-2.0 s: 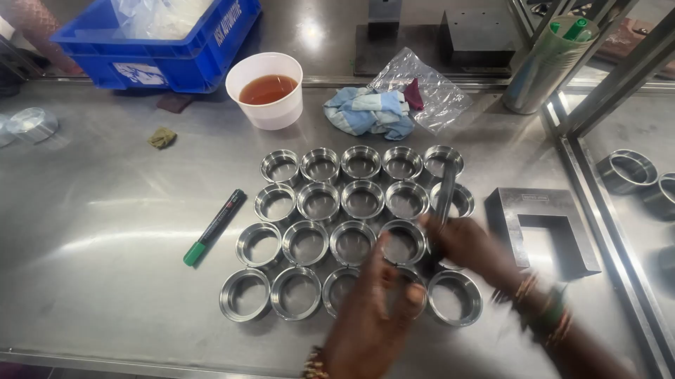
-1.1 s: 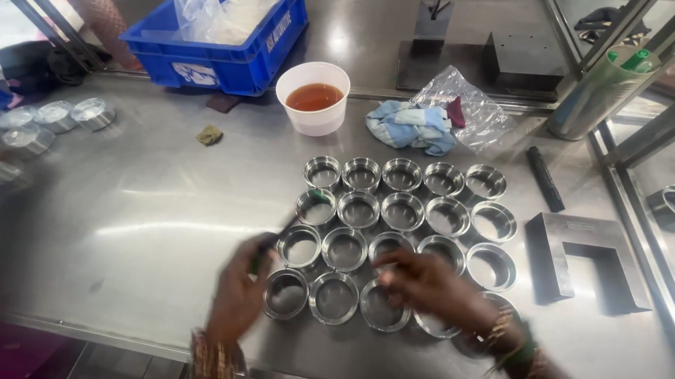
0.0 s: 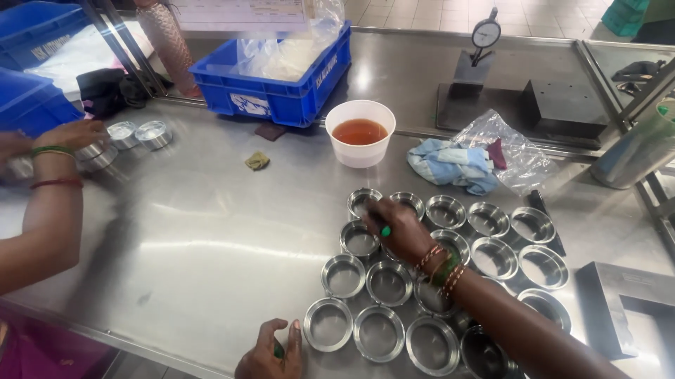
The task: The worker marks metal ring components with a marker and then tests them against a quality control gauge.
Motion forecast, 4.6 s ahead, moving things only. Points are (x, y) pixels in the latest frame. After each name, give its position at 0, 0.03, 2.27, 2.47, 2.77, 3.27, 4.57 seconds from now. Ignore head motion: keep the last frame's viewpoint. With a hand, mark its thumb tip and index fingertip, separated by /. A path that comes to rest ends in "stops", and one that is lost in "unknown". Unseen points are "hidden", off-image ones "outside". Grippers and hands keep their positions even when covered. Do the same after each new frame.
black marker with green end: (379, 222) (382, 216) (515, 239) (555, 249) (564, 264) (540, 334) (398, 322)
green marker cap: (278, 348) (279, 349) hidden hidden hidden hidden (260, 361)
right hand: (366, 217)/(366, 201) (370, 211)/(370, 194) (490, 233)/(491, 216) (520, 245)/(519, 219) (525, 256)/(524, 235) (495, 331)/(489, 297) (383, 312)/(383, 288)

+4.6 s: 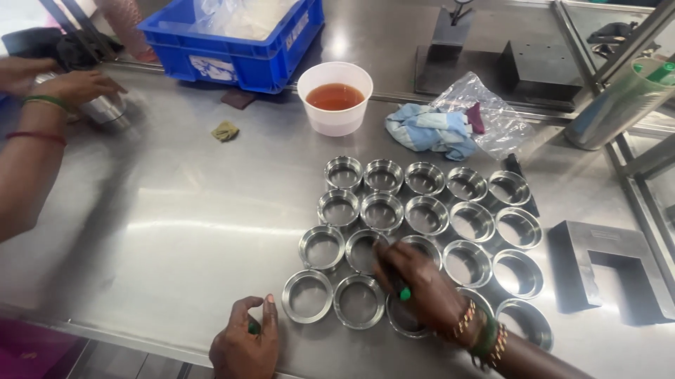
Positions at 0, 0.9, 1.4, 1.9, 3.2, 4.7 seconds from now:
black marker with green end: (393, 277) (447, 290) (496, 286) (533, 317) (377, 358) outside
green marker cap: (253, 326) (236, 331) (217, 329) hidden (249, 315) (234, 322)
left hand: (273, 303)/(260, 306) (254, 302)/(240, 306) (238, 301)/(222, 308) unknown
right hand: (375, 271)/(374, 248) (433, 284)/(430, 252) (476, 289)/(475, 261) (512, 305)/(511, 274) (375, 362)/(356, 328) outside

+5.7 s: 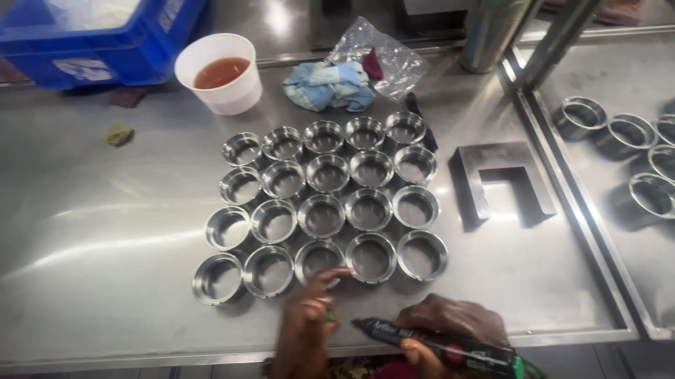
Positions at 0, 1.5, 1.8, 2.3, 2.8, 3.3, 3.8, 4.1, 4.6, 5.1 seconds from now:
black marker with green end: (438, 344) hidden (444, 86) stops
green marker cap: (328, 316) (259, 307) (429, 72) (433, 69) (436, 66) stops
small yellow-green sponge: (118, 135) (118, 135) (118, 135) (118, 135) (185, 34) (234, 52) (288, 119) (275, 154) (251, 219) (317, 148)
shiny metal ring: (218, 279) (218, 279) (218, 279) (218, 279) (218, 279) (218, 279) (234, 269) (238, 243) (232, 225) (68, 208)
shiny metal ring: (228, 228) (228, 228) (228, 228) (228, 228) (228, 228) (228, 228) (228, 228) (228, 228) (238, 223) (247, 218)
left hand: (300, 300)/(334, 274) (282, 263)/(270, 233) (150, 269)/(118, 264) (146, 292)/(120, 295) (150, 296)/(122, 303) (152, 295)/(124, 297) (261, 286)/(228, 245) (251, 268)/(224, 226) (250, 232)/(226, 202) (255, 249)/(231, 197)
right hand: (406, 339)/(407, 321) (341, 288)/(331, 269) (443, 103)/(448, 106) (152, 137)/(133, 126) (202, 43)/(199, 40) (242, 45)/(243, 43) (304, 96)/(294, 104) (258, 213)/(245, 220) (253, 198)/(242, 204) (325, 135)/(316, 136)

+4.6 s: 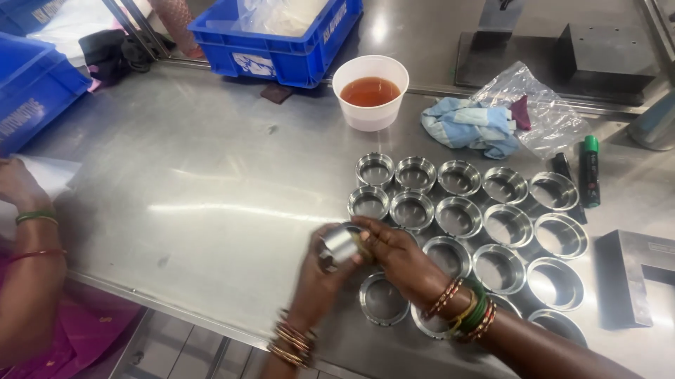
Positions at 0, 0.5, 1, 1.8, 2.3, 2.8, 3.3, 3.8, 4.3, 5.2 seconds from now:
small yellow-green sponge: (364, 247) (439, 196) (433, 192) (424, 187) (442, 184) (460, 181) (387, 211) (391, 209) (407, 224) (462, 208)
shiny metal ring: (341, 245) (213, 190) hidden hidden hidden hidden hidden hidden hidden hidden
shiny metal ring: (347, 244) (353, 243) (348, 256) (215, 199) (215, 199) (215, 199) (215, 199) (215, 199) hidden hidden
shiny metal ring: (369, 203) (369, 203) (369, 203) (370, 203) (346, 238) (268, 172) stops
shiny metal ring: (374, 169) (374, 169) (374, 169) (374, 169) (374, 169) (375, 170) (370, 220) (308, 223) (222, 238) (222, 238)
shiny metal ring: (384, 299) (384, 299) (384, 299) (384, 299) (384, 299) (384, 299) (384, 299) (384, 299) (372, 295) (264, 224)
left hand: (357, 258)/(338, 222) (346, 272)/(334, 215) (349, 257)/(324, 241) (377, 230)/(356, 189) (354, 235)/(337, 220) (372, 194)/(362, 141) (373, 238)/(363, 206) (326, 238)/(308, 206) (390, 323)/(356, 265) (338, 256)/(324, 215)
right hand: (368, 227)/(352, 227) (449, 185)/(435, 182) (352, 226)/(335, 229) (430, 180)/(417, 174) (357, 208)/(340, 211) (469, 172)/(455, 168) (392, 191)/(369, 195) (399, 198)/(383, 196) (413, 216)/(398, 214) (469, 195)/(452, 188)

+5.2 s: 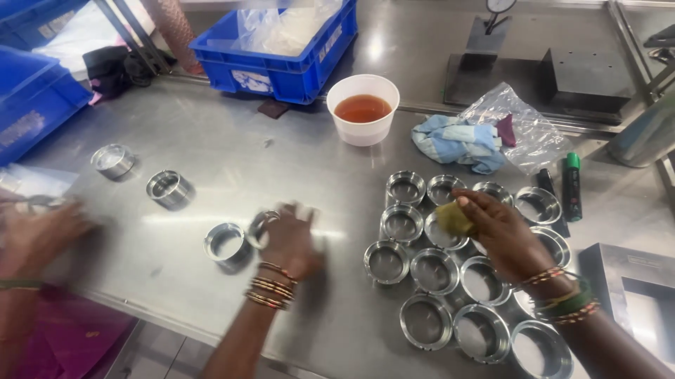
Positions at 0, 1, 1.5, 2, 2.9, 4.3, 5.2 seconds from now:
small yellow-green sponge: (454, 218) (470, 221) (478, 223) (472, 222) (462, 220) (524, 239) (373, 314)
shiny metal ring: (264, 228) (251, 192) (251, 192) (251, 192) (251, 192) (251, 192) hidden
shiny metal ring: (386, 262) (360, 269) (226, 194) stops
shiny metal ring: (402, 224) (402, 224) (402, 224) (372, 260) (317, 171) (249, 150) (222, 155)
shiny metal ring: (406, 188) (406, 188) (406, 188) (406, 188) (405, 197) (286, 163) (255, 162)
shiny metal ring: (426, 320) (426, 320) (426, 320) (426, 320) (426, 320) (426, 320) (387, 306)
left hand: (334, 262)/(322, 222) (377, 284)/(351, 242) (419, 250)/(387, 204) (380, 276)/(366, 242) (411, 225)/(399, 180) (317, 186)/(298, 151) (377, 294)/(362, 289)
right hand: (461, 206)/(445, 199) (380, 246)/(365, 238) (487, 214)/(472, 206) (386, 238)/(366, 233) (471, 214)/(458, 207) (543, 228)/(528, 224) (383, 271)/(369, 268)

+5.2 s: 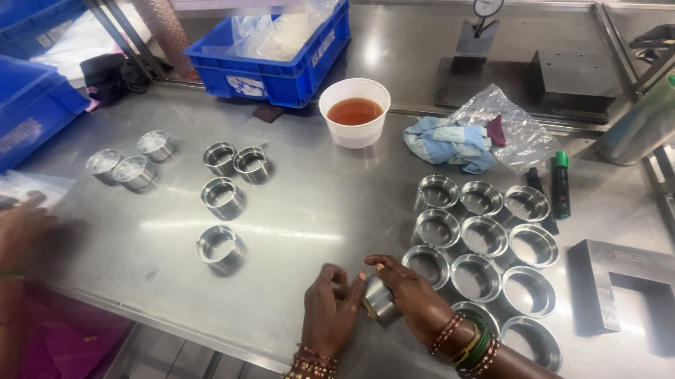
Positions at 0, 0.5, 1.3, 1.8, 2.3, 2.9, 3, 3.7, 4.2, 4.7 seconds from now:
small yellow-green sponge: (370, 308) (492, 225) (514, 231) (528, 235) (509, 238) (488, 241) (511, 228) (509, 238) (508, 244) (498, 258)
shiny metal ring: (382, 298) (263, 216) stops
shiny metal ring: (425, 267) (425, 267) (389, 280) (310, 196) stops
shiny metal ring: (437, 228) (437, 228) (437, 228) (437, 228) (415, 265) (303, 242) (283, 244) stops
shiny metal ring: (438, 193) (438, 193) (438, 193) (438, 193) (438, 193) (438, 193) (438, 193) (402, 269) (341, 251) (288, 236)
shiny metal ring: (475, 322) (475, 322) (475, 322) (475, 322) (475, 322) (475, 322) (475, 322) (475, 322) (475, 322) (471, 337)
left hand: (375, 289)/(360, 285) (397, 285)/(380, 232) (401, 285)/(373, 252) (430, 267)/(407, 215) (407, 282)/(404, 247) (340, 261)/(328, 224) (390, 233)/(374, 187) (406, 262)/(380, 253) (365, 279)/(355, 235) outside/(429, 306)
right hand: (380, 267)/(366, 264) (499, 220)/(486, 208) (395, 253)/(378, 248) (543, 224)/(530, 210) (417, 243)/(399, 234) (495, 230)/(478, 218) (519, 215)/(503, 206) (409, 239)/(392, 233) (512, 239)/(502, 220) (509, 250)/(500, 230)

